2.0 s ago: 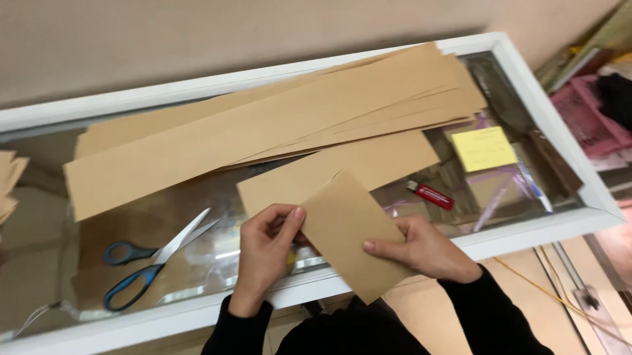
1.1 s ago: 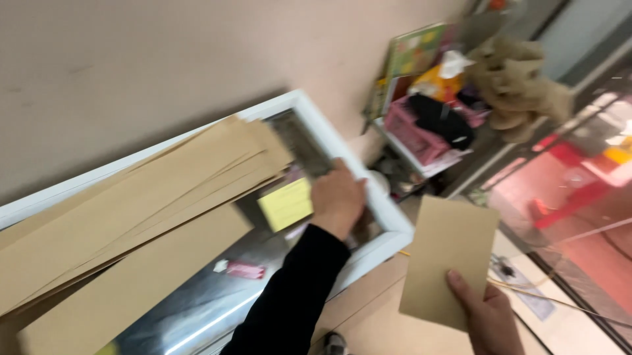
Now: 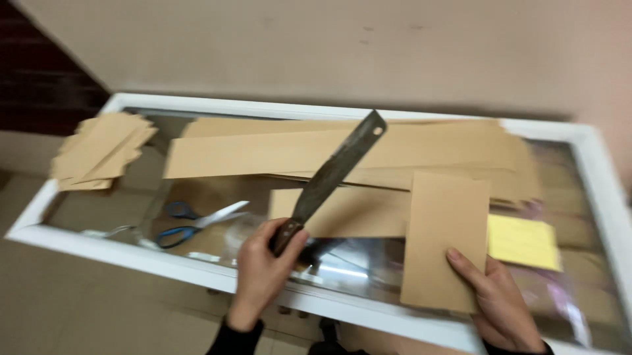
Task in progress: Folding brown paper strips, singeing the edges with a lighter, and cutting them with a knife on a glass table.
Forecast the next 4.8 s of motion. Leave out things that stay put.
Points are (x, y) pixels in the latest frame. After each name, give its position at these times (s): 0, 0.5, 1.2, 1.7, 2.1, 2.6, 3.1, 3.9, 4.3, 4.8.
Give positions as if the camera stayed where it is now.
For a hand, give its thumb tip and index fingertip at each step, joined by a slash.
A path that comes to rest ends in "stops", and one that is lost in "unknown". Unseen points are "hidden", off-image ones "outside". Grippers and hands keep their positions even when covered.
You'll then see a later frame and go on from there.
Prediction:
folded brown paper piece: (445, 241) (402, 226) (417, 234) (410, 236) (391, 240) (366, 251) (373, 255) (373, 259) (377, 262) (383, 262)
wooden-handled knife: (321, 187) (286, 189) (274, 215) (279, 218) (287, 221) (305, 218) (308, 221) (306, 226) (305, 224) (299, 226)
left hand: (303, 235)/(294, 224) (273, 218)/(261, 201) (267, 235)/(254, 215) (270, 237)/(260, 218) (284, 240)/(274, 219) (304, 235)/(293, 215) (305, 239)/(295, 218) (303, 246)/(293, 224) (301, 245)/(293, 221) (294, 248)/(287, 223)
right hand: (452, 254)/(442, 237) (402, 236)/(400, 233) (421, 240)/(413, 240) (415, 243)/(407, 246) (395, 249)/(392, 245) (371, 260)/(368, 264) (381, 264)/(375, 264) (379, 265)/(374, 268) (385, 270)/(380, 271) (390, 270)/(385, 274)

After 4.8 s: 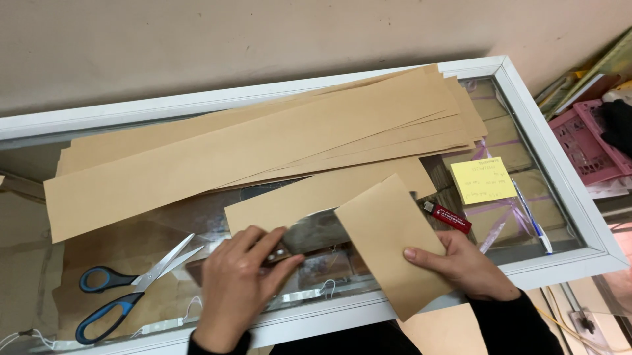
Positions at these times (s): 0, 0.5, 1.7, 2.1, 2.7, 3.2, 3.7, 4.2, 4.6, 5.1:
folded brown paper piece: (395, 246) (388, 253) (396, 263) (398, 257) (377, 237) (339, 220) (120, 257) (50, 280) stops
wooden-handled knife: (306, 236) (316, 232) (305, 232) (270, 214) (304, 260) stops
left hand: (302, 259)/(285, 232) (315, 252)/(298, 225) (301, 255)/(284, 228) (270, 237)/(249, 219) (300, 279)/(284, 250) (293, 287)/(244, 237) (93, 319)/(1, 303) (121, 306)/(104, 287) (148, 298)/(135, 283) (145, 300)/(134, 281)
right hand: (406, 254)/(398, 257) (402, 260)/(391, 261) (408, 273)/(396, 273) (413, 267)/(398, 264) (389, 250)/(379, 258) (344, 235)/(329, 240) (318, 258)/(297, 255) (335, 253)/(314, 250) (346, 255)/(326, 252) (373, 245)/(352, 238)

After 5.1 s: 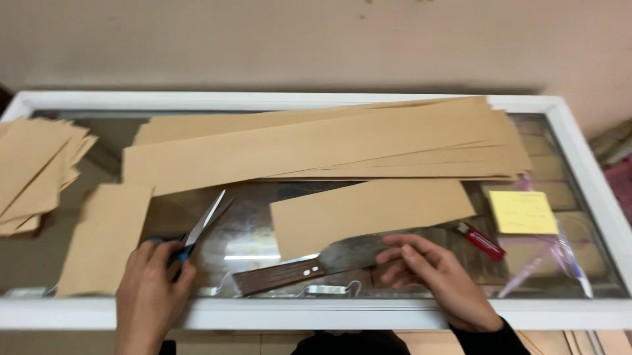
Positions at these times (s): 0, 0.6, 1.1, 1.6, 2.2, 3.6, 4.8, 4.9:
short brown paper strip: (370, 213) (370, 213) (370, 213) (370, 213) (370, 213) (339, 229) (307, 237) (303, 235)
wooden-handled knife: (334, 258) (334, 258) (334, 258) (334, 258) (333, 257) (222, 202) stops
blue and black scissors: (189, 242) (428, 214) (568, 186) (551, 149) (559, 151) stops
left hand: (187, 265)/(181, 246) (410, 232)/(412, 219) (494, 267)/(491, 235) (411, 267)/(405, 245) (316, 280)/(307, 253) (267, 239)/(238, 227) (210, 218)/(191, 200) (206, 213)/(183, 198)
right hand: (403, 251)/(383, 243) (427, 245)/(407, 206) (545, 201)/(569, 189) (539, 158)/(575, 151) (467, 196)/(467, 187) (401, 250)/(435, 245) (394, 246)/(392, 213) (395, 251)/(396, 245)

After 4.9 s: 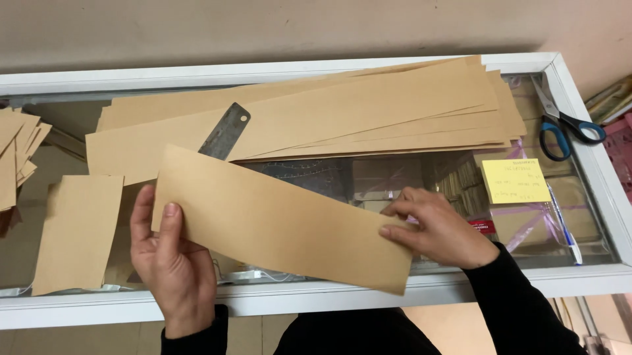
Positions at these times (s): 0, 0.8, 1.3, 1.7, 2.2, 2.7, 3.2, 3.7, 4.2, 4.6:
short brown paper strip: (282, 222) (304, 207) (347, 219) (350, 221) (354, 219) (353, 223) (353, 223) (353, 224) (371, 221) (365, 218)
left hand: (171, 207)/(147, 190) (216, 211)/(229, 226) (372, 256)/(386, 221) (390, 260)/(389, 225) (329, 241)/(318, 199) (320, 239)/(317, 206) (322, 239)/(316, 207) (321, 239)/(316, 207) (339, 241)/(330, 208) (341, 245)/(330, 209)
right hand: (381, 231)/(383, 224) (402, 213)/(399, 218) (398, 211)/(394, 225) (393, 212)/(398, 227) (396, 215)/(403, 230) (398, 215)/(402, 230) (398, 214)/(403, 229) (399, 214)/(404, 229) (414, 208)/(433, 230) (351, 232)/(349, 212)

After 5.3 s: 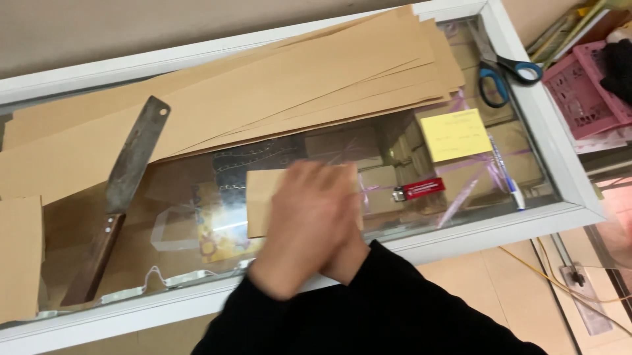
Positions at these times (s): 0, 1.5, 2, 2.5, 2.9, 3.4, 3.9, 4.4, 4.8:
short brown paper strip: (301, 201) (301, 201) (301, 201) (301, 201) (301, 201) (301, 201) (317, 203) (304, 221) (319, 210)
red lighter: (420, 189) (230, 197) (230, 159) (231, 181) (230, 224) (203, 236) (215, 230) (211, 235) (206, 239)
left hand: (359, 196)/(354, 171) (237, 203)/(237, 198) (236, 168)/(232, 165) (238, 194)/(238, 183) (233, 235)/(236, 221) (209, 240)/(198, 212) (215, 231)/(199, 199) (231, 209)/(236, 218) (180, 214)/(168, 197)
right hand: (283, 229)/(282, 201) (256, 217)/(258, 186) (255, 216)/(259, 187) (259, 215)/(260, 188) (260, 218)/(262, 189) (279, 214)/(283, 177) (312, 206)/(325, 168) (314, 225)/(303, 206) (316, 222)/(318, 223)

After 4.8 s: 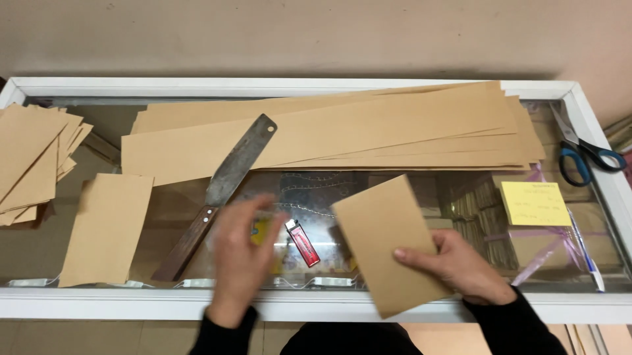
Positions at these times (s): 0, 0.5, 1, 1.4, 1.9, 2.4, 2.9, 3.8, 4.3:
short brown paper strip: (392, 245) (421, 236) (454, 233) (447, 233) (415, 245) (418, 252) (437, 255) (438, 262) (413, 263)
wooden-handled knife: (219, 192) (217, 190) (298, 222) (301, 224) (350, 225) (350, 227) (316, 236) (321, 236) (351, 235)
left hand: (285, 219)/(275, 202) (214, 218)/(194, 192) (289, 247)/(276, 222) (293, 250)/(280, 226) (344, 246)/(328, 225) (344, 247)/(328, 227) (309, 260)/(297, 230) (315, 257)/(301, 231) (352, 253)/(337, 229)
right hand: (397, 255)/(392, 256) (428, 238)/(414, 244) (460, 233)/(445, 240) (455, 236)/(443, 242) (420, 249)/(413, 254) (424, 258)/(414, 258) (443, 259)/(435, 263) (446, 266)/(437, 269) (423, 269)/(412, 270)

